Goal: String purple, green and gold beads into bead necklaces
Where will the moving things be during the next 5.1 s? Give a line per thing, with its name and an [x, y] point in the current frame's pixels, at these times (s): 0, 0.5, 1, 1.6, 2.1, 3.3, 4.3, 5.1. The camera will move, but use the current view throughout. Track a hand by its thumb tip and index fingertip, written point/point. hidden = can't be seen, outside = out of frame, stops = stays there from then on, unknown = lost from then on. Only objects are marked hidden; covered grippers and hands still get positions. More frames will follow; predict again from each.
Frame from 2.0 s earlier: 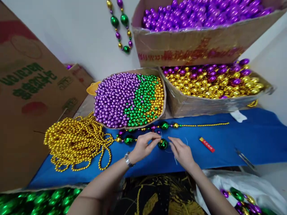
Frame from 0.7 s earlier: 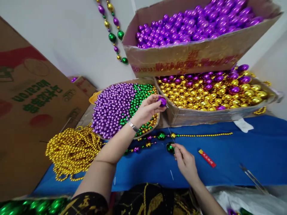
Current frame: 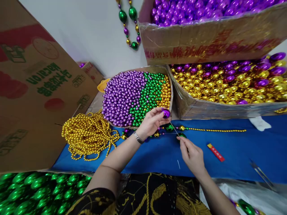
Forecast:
long beading needle: [174, 128] [171, 124] [173, 122] [174, 122] [182, 120] [174, 121] [176, 127] [167, 128]
large purple bead: [166, 113] [175, 131] [179, 133] [180, 132] [187, 132] [180, 133] [177, 133] [171, 135]
small green bead: hidden hidden hidden [168, 111] [184, 126] [176, 126] [176, 128] [168, 129]
large gold bead: hidden hidden hidden hidden hidden [169, 108] [175, 122] [163, 123]
left hand: [165, 114]/[165, 110] [170, 125]/[171, 118] [157, 100]/[160, 100] [168, 110]/[170, 109] [196, 93]/[199, 91] [167, 105]/[165, 105] [159, 115]/[159, 110] [154, 111]/[155, 110]
right hand: [181, 142]/[176, 137] [181, 141]/[176, 137] [182, 141]/[179, 138] [183, 141]/[180, 137] [190, 140]/[186, 139] [182, 141]/[179, 139] [177, 138]/[177, 137] [175, 141]/[173, 141]

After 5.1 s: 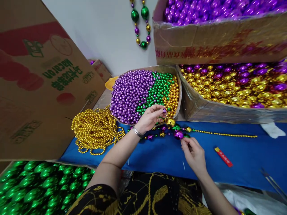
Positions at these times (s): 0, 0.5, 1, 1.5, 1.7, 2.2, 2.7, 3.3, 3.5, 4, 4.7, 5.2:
purple, green and gold bead necklace: [161, 130] [161, 130] [140, 135] [140, 135] [157, 133] [155, 131] [147, 133] stops
long beading needle: [174, 128] [175, 129] [178, 136] [209, 138] [226, 140] outside [283, 133] [216, 118] [173, 134] [163, 143] [167, 144] [165, 134]
large purple bead: [179, 136] [180, 136] [177, 145] hidden hidden hidden hidden [146, 148] stops
small green bead: [175, 129] [175, 130] hidden hidden hidden hidden hidden [150, 152] stops
large gold bead: [171, 122] [171, 123] [176, 139] [180, 146] [176, 147] [166, 149] [157, 151] stops
small purple bead: [165, 111] [166, 113] hidden hidden hidden [180, 145] [163, 151] stops
large green bead: hidden hidden hidden hidden hidden hidden hidden hidden [73, 161] [148, 130] [156, 136] [171, 142]
left hand: [164, 110]/[164, 109] [167, 116]/[166, 111] [178, 134]/[175, 133] [182, 136]/[183, 126] [196, 170]/[202, 155] [174, 149]/[174, 144] [154, 158]/[157, 146] unknown
right hand: [182, 142]/[180, 141] [183, 143]/[182, 142] [181, 146]/[180, 143] [187, 142]/[182, 141] [205, 153]/[198, 151] [274, 143]/[274, 147] [263, 134]/[261, 137] [206, 134]/[201, 133] [175, 148]/[172, 144] [174, 158]/[169, 154] [172, 154]/[169, 151] [176, 152]/[174, 151]

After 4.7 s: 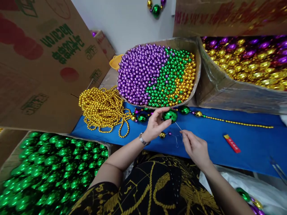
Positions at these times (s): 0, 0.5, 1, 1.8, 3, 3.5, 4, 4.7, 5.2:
long beading needle: [178, 126] [177, 117] [188, 113] [191, 116] [221, 115] [224, 110] [227, 104] [178, 119] [172, 126]
large green bead: [170, 116] [183, 125] [192, 124] [191, 123] [205, 129] [204, 130] [199, 129] [178, 137] [178, 137]
small gold bead: hidden hidden hidden [186, 113] hidden hidden [206, 129] [177, 144] [177, 144]
large purple bead: hidden hidden hidden hidden hidden hidden [193, 48] [148, 113] [157, 117]
left hand: [171, 122]/[167, 108] [174, 113]/[174, 102] [184, 96]/[187, 96] [194, 114]/[190, 109] outside [286, 84]/[286, 86] [178, 39]/[207, 35] [146, 110]/[148, 108] [155, 115]/[157, 113]
right hand: [184, 136]/[180, 133] [188, 134]/[185, 133] [199, 134]/[196, 134] [199, 133]/[196, 131] [222, 125]/[213, 120] [223, 125]/[214, 121] [220, 125]/[212, 121] [190, 135]/[185, 130] [184, 138]/[181, 134]

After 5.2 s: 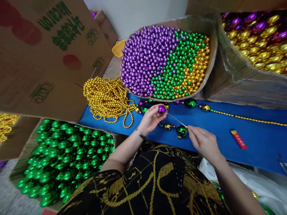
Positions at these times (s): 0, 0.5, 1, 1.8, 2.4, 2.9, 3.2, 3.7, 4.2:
purple, green and gold bead necklace: [155, 104] [155, 104] [155, 104] [155, 104] [155, 104] [162, 111] [163, 111] [174, 110] [177, 108]
long beading needle: [177, 119] [178, 121] [179, 114] [186, 108] [195, 119] [202, 121] [206, 123] outside hidden
large purple bead: [161, 109] [167, 112] [188, 122] [198, 118] [201, 122] [196, 125] [200, 129] [202, 127] [229, 126]
small green bead: hidden hidden hidden [179, 99] [194, 116] hidden hidden hidden hidden
left hand: [160, 107]/[162, 105] [168, 114]/[166, 107] [173, 112]/[174, 102] [181, 97]/[183, 95] [198, 118]/[197, 114] [201, 120]/[200, 120] [204, 129]/[204, 129] [205, 124]/[201, 126] [229, 116]/[221, 119]
right hand: [189, 131]/[185, 128] [188, 131]/[184, 127] [192, 129]/[188, 126] [200, 128]/[197, 124] [201, 127]/[200, 125] [200, 128]/[198, 122] [210, 125]/[208, 126] outside outside/[286, 123]

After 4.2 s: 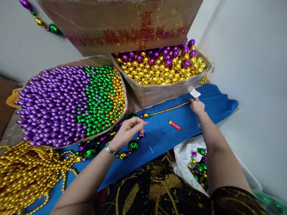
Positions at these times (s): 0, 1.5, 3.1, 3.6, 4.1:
purple, green and gold bead necklace: [108, 137] [108, 153] [44, 201] [95, 170] [112, 157]
large purple bead: [141, 134] [116, 147] [87, 169] hidden hidden
left hand: [145, 123]/[145, 125] [127, 111]/[128, 112] [95, 92]/[90, 108] [139, 131]/[139, 133] [137, 122]/[140, 118]
right hand: [191, 103]/[189, 100] [140, 132]/[128, 130] unknown

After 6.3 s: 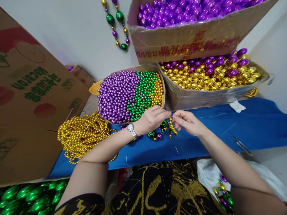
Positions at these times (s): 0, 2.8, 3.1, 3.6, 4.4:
purple, green and gold bead necklace: [158, 131] [152, 144] [160, 138] [165, 134] [162, 133]
large green bead: hidden [134, 113] [160, 115] [172, 118] [173, 142]
large purple bead: hidden hidden [159, 103] [173, 111] hidden
right hand: [174, 118]/[173, 121] outside/[191, 34] [175, 94]/[184, 101] [182, 108]/[181, 109] [175, 112]/[172, 111]

